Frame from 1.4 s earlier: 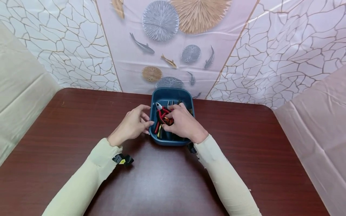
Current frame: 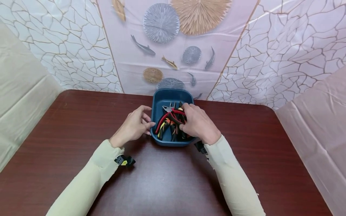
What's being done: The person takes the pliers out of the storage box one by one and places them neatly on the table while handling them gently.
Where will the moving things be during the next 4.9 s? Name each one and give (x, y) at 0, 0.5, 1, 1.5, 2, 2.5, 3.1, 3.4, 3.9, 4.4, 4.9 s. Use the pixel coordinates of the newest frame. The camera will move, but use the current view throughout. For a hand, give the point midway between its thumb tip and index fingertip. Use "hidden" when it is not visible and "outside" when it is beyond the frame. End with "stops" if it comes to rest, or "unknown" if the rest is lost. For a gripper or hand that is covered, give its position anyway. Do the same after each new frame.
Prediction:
red and black combination pliers: (175, 113) (171, 114) (173, 114) (174, 115) (174, 115) (175, 115) (178, 113) (177, 111) (182, 107) (187, 104) (194, 101)
right hand: (184, 120) (180, 121) (180, 121) (183, 126) (182, 125) (182, 129) (181, 127) (181, 123) (185, 117) (191, 114) (196, 111)

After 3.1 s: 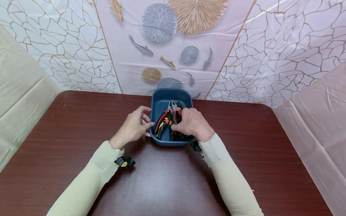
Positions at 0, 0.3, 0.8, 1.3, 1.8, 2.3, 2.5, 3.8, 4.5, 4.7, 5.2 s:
red and black combination pliers: (176, 113) (175, 110) (180, 106) (186, 103) (193, 100) (200, 100) (201, 100) (206, 104) (204, 110) stops
right hand: (180, 126) (180, 122) (184, 117) (189, 113) (195, 110) (202, 108) (204, 108) (209, 113) (208, 118) stops

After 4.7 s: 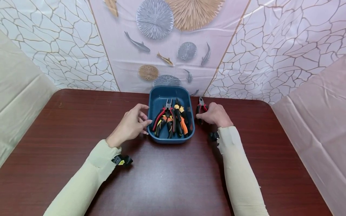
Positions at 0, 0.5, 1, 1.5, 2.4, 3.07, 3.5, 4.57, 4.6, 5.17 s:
yellow and black combination pliers: (180, 109) (180, 109) (180, 109) (180, 109) (180, 109) (180, 109) (180, 109) (177, 106) (177, 106) (173, 111)
right hand: (205, 116) (205, 116) (207, 114) (208, 114) (203, 104) (187, 108) (180, 115) (182, 116) (182, 116) (178, 122)

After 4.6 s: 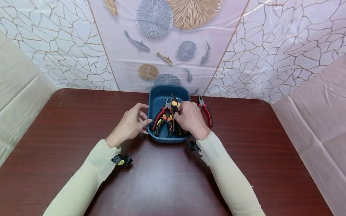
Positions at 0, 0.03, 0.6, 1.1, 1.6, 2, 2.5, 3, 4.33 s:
yellow and black combination pliers: (176, 106) (176, 106) (172, 110) (173, 111) (173, 111) (172, 111) (173, 112) (174, 113) (184, 104)
right hand: (182, 116) (182, 116) (177, 122) (175, 123) (175, 118) (176, 119) (177, 123) (177, 123) (187, 113)

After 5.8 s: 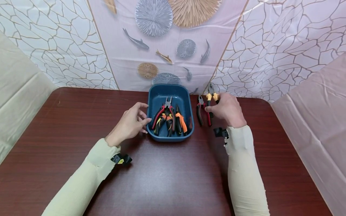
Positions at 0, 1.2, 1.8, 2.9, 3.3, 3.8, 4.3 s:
yellow and black combination pliers: (212, 98) (220, 105) (220, 107) stops
right hand: (214, 108) (222, 113) (221, 115) (221, 117) (223, 115) (220, 104) (208, 102)

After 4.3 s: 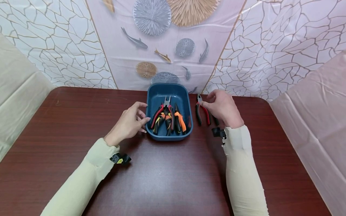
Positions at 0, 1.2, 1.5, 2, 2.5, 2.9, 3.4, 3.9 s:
orange and black needle-nose pliers: (179, 118) (179, 118) (177, 116) (177, 115) (176, 113) (175, 112) (172, 110) (167, 116)
right hand: (207, 101) (180, 119) (179, 121) (178, 123) (179, 120) (181, 115) (177, 116) (170, 124)

